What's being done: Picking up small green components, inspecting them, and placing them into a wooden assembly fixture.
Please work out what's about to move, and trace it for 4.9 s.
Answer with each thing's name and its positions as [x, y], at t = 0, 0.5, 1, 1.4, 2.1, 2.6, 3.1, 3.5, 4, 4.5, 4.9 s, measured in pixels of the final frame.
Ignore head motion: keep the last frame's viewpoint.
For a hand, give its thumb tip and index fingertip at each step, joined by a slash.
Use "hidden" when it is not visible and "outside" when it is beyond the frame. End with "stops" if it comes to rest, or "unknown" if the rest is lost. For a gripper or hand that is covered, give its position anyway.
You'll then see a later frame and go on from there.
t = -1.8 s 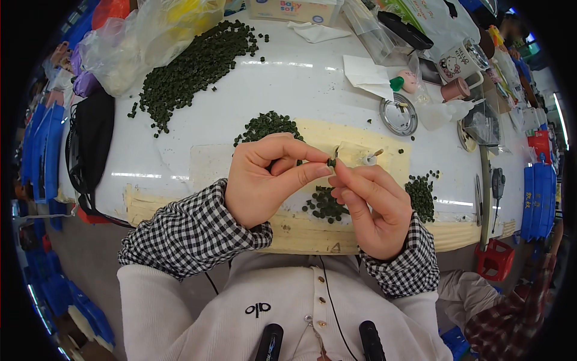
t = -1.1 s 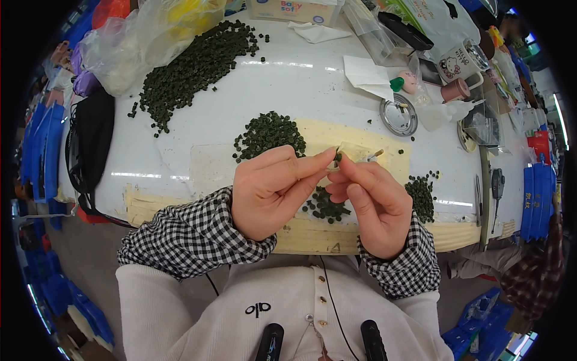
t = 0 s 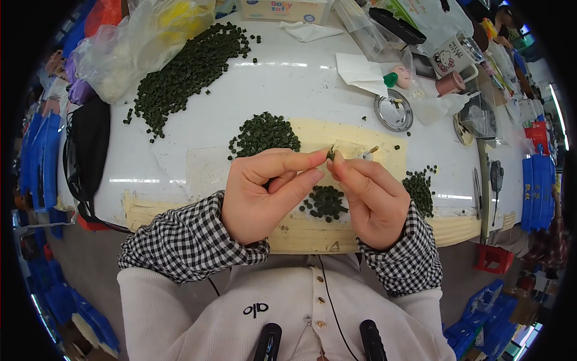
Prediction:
small dark green cylindrical component: [331, 155] [326, 165] [332, 174] [334, 179] [330, 167] [332, 169] [329, 168] [333, 173] stops
left hand: [313, 181]/[324, 157] [311, 179]/[317, 162] [312, 183]/[322, 166] [316, 189]/[324, 171] [321, 176]/[328, 168] [316, 183]/[325, 162] [315, 177]/[330, 168] [321, 178]/[325, 173] stops
right hand: [346, 186]/[335, 157] [340, 192]/[331, 165] [343, 190]/[339, 168] [340, 186]/[342, 171] [340, 174]/[343, 161] [339, 178]/[341, 162] [342, 182]/[340, 167] [341, 181]/[341, 162] [342, 182]/[343, 163] [343, 185]/[341, 167] [342, 185]/[345, 170]

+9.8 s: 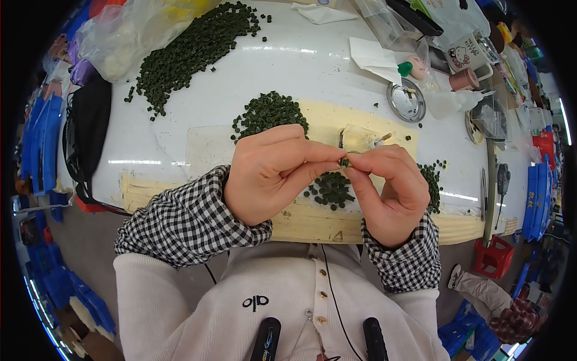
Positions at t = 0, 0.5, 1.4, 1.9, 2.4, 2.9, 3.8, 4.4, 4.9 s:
handful of small dark green components: hidden hidden hidden [287, 144] [298, 160] hidden hidden hidden hidden
left hand: [322, 166]/[339, 152] [322, 166]/[339, 151] [312, 139]/[318, 147] [294, 116]/[318, 122] [306, 124]/[331, 136] [311, 134]/[336, 144] [313, 142]/[314, 151] [315, 145]/[327, 155] [309, 138]/[323, 152]

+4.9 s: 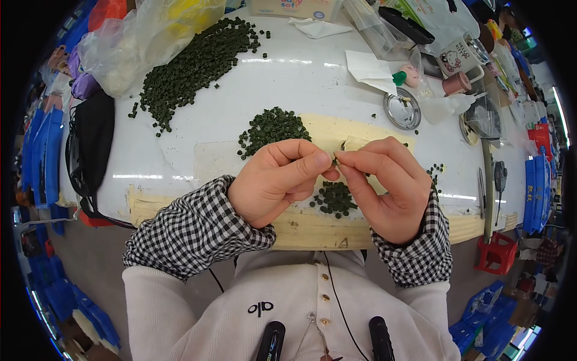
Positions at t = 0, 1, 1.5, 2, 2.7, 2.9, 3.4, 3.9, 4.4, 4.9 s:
left hand: [314, 151]/[327, 164] [318, 160]/[322, 170] [318, 158]/[325, 169] [318, 159]/[325, 169] [320, 157]/[331, 165] [322, 160]/[333, 164] [321, 163]/[330, 161] [325, 167]/[330, 164] [328, 170]/[333, 164] [325, 174]/[328, 170]

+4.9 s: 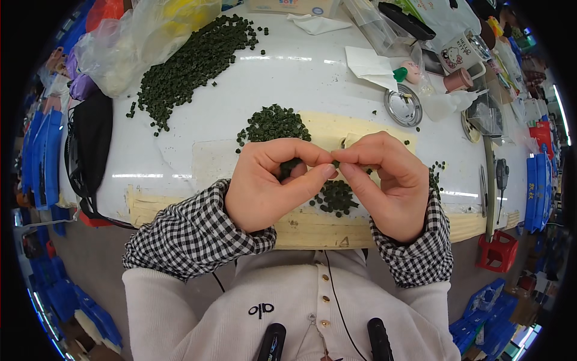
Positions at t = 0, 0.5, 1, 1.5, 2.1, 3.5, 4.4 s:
small dark green cylindrical component: [335, 164] [335, 160] [337, 158] [339, 165] [329, 158] [337, 171] [342, 176]
left hand: [326, 172]/[329, 169] [325, 168]/[329, 162] [319, 173]/[324, 161] [320, 176]/[326, 159] [320, 163]/[324, 154] [318, 178]/[328, 163] [318, 183]/[336, 166]
right hand: [350, 171]/[340, 159] [347, 171]/[344, 156] [347, 166]/[353, 156] [345, 169]/[344, 165] [424, 167]/[428, 163] [361, 169]/[343, 167] [355, 166]/[336, 177]

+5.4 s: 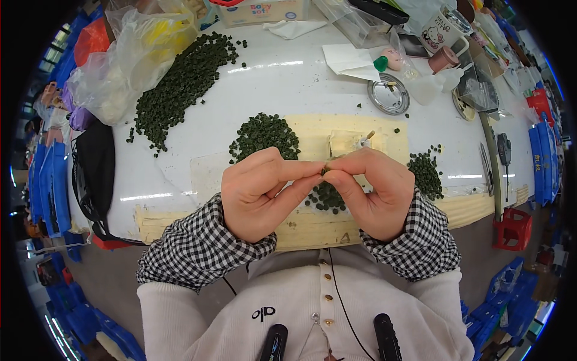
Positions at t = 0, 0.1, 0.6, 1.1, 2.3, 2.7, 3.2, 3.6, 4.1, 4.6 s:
small dark green cylindrical component: [324, 171] [322, 168] [316, 157] [316, 157] [320, 157] [328, 170] [331, 176] stops
small dark green cap: [326, 170] [326, 168] [320, 156] [320, 156] [323, 156] [330, 170] [334, 175] stops
thin needle applicator with tan handle: [370, 136] [370, 136] [370, 136] [370, 136] [366, 135] [354, 165] [346, 170] [345, 170] [347, 169] [355, 162]
left hand: [308, 182]/[317, 165] [306, 178]/[313, 161] [301, 168]/[307, 152] [303, 168]/[308, 152] [305, 167]/[311, 151] [312, 179]/[321, 165] stops
right hand: [328, 178]/[334, 168] [330, 178]/[333, 162] [335, 180]/[326, 153] [333, 180]/[322, 154] [373, 140]/[376, 134] [364, 156]/[373, 145] [355, 160]/[360, 155] [356, 160]/[361, 155] [357, 161]/[360, 156] [367, 148]/[368, 144]

